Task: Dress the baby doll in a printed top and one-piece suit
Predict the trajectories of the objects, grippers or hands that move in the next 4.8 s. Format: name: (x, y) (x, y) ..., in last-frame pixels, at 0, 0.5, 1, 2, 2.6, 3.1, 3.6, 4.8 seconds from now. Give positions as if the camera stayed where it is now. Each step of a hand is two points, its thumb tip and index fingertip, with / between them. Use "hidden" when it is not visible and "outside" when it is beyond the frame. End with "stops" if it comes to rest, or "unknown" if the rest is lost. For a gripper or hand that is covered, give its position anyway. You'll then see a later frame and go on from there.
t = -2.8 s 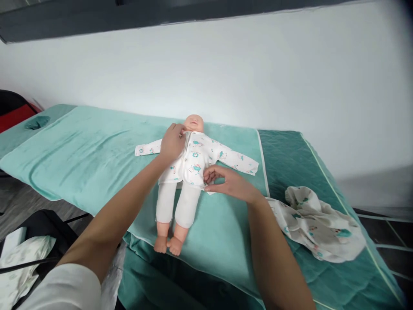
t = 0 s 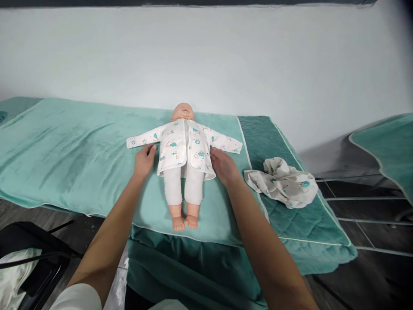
baby doll: (185, 160) (190, 142) (192, 134) stops
printed long-sleeved baby top: (186, 147) (191, 131) (194, 130) (194, 127) (193, 121) (213, 128) (215, 129) (164, 130)
printed baby suit with legs: (284, 184) (284, 184) (284, 184) (284, 184) (284, 184) (284, 184) (284, 184) (235, 104)
left hand: (155, 146)/(156, 145) (178, 126)/(177, 127) (164, 119)/(169, 121) (151, 123)/(144, 117) (182, 138)/(183, 135) (158, 136)/(151, 130) (161, 143)/(162, 131) (225, 177)/(218, 147)

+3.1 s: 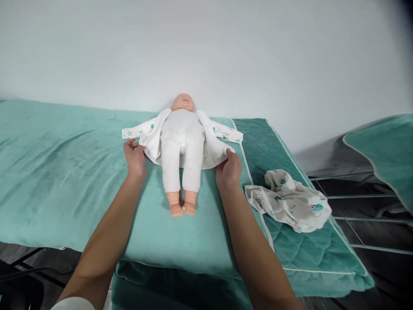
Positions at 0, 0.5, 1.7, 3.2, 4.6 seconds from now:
printed long-sleeved baby top: (206, 138) (209, 138) (152, 137) stops
printed baby suit with legs: (290, 202) (290, 202) (232, 111) (180, 192) (173, 191)
left hand: (143, 148)/(135, 141) (147, 156)/(147, 142) (223, 205)/(213, 167) (186, 205)/(167, 163) (188, 198)/(184, 168)
right hand: (228, 149)/(229, 151) (226, 162)/(238, 159) unknown

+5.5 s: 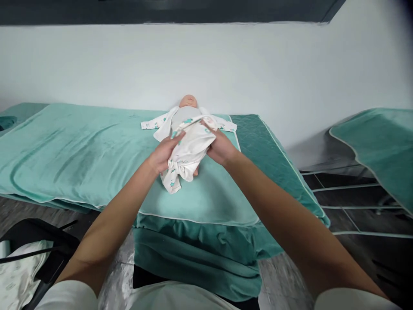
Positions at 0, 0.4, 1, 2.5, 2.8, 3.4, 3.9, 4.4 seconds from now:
printed baby suit with legs: (188, 152) (189, 167) (189, 178) (189, 153) (191, 152) (192, 151) (188, 151) (197, 149)
left hand: (188, 133)/(193, 136) (193, 148)/(191, 146) (195, 164)/(195, 165) (192, 135)/(191, 131) (189, 146)/(189, 143) (197, 146)/(192, 141) (186, 133)/(181, 137) (192, 147)/(190, 145)
right hand: (198, 123)/(189, 123) (198, 157)/(194, 157) (199, 167)/(198, 168) (190, 136)/(193, 140) (197, 133)/(204, 137) (195, 129)/(199, 133) (189, 145)/(186, 141) (194, 130)/(194, 135)

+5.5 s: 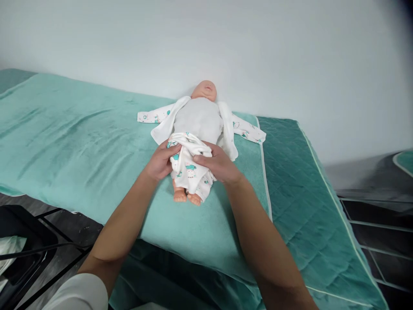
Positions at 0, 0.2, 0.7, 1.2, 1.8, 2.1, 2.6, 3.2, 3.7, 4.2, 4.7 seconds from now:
printed baby suit with legs: (191, 167) (190, 172) (195, 198) (183, 195) (179, 186) (178, 177) (183, 172) (188, 172) (190, 178) (191, 170) (191, 157)
left hand: (185, 145)/(187, 142) (183, 154)/(184, 150) (192, 202)/(187, 197) (176, 200)/(169, 198) (168, 170)/(161, 164) (168, 155)/(168, 150) (164, 147)/(168, 143) (163, 147)/(168, 143) (176, 160)/(177, 155) (173, 142)/(171, 145) (173, 119)/(174, 122)
right hand: (190, 156)/(186, 146) (188, 161)/(186, 153) (192, 175)/(187, 175) (187, 176)/(184, 176) (185, 182)/(188, 177) (185, 170)/(190, 168) (186, 164)/(189, 161) (194, 160)/(193, 157) (206, 173)/(211, 167) (209, 148)/(217, 153) (226, 133)/(229, 136)

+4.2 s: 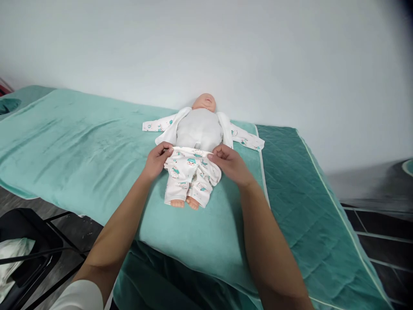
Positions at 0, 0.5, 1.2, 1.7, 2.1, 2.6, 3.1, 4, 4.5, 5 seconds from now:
printed baby suit with legs: (191, 175) (192, 163) (194, 165) (194, 165) (194, 163) stops
left hand: (174, 149)/(173, 152) (175, 128)/(176, 131) (182, 137)/(178, 139) (183, 145)/(180, 139) (185, 144)/(180, 139) (184, 140)/(178, 140) (185, 137)/(182, 136) (181, 133)/(183, 129) (188, 123)/(185, 125) (191, 123)/(187, 124)
right hand: (207, 155)/(215, 159) (223, 141)/(227, 143) (216, 150)/(220, 146) (210, 151)/(216, 146) (209, 148)/(215, 141) (209, 147)/(218, 142) (214, 144)/(221, 141) (220, 142)/(221, 139) (204, 134)/(213, 134) (212, 123)/(214, 128)

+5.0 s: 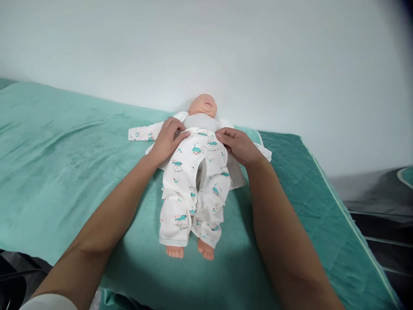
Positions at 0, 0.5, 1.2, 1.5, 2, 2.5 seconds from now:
printed baby suit with legs: (196, 183) (195, 180) (193, 176) (193, 175) (195, 174) (196, 172)
left hand: (189, 133)/(184, 133) (188, 120)/(183, 125) (179, 131)/(179, 130) (175, 135)/(174, 138) (176, 148)/(176, 144) (183, 151)/(186, 147)
right hand: (215, 134)/(216, 139) (214, 128)/(219, 130) (221, 138)/(219, 135) (223, 151)/(223, 147) (219, 155)/(217, 154) (217, 159)/(217, 151)

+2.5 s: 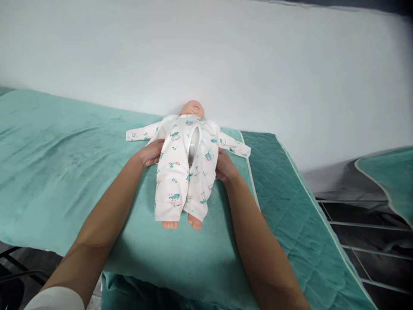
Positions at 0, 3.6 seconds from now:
printed baby suit with legs: (187, 166) (184, 174)
left hand: (175, 149)/(178, 146) (171, 138)/(174, 140)

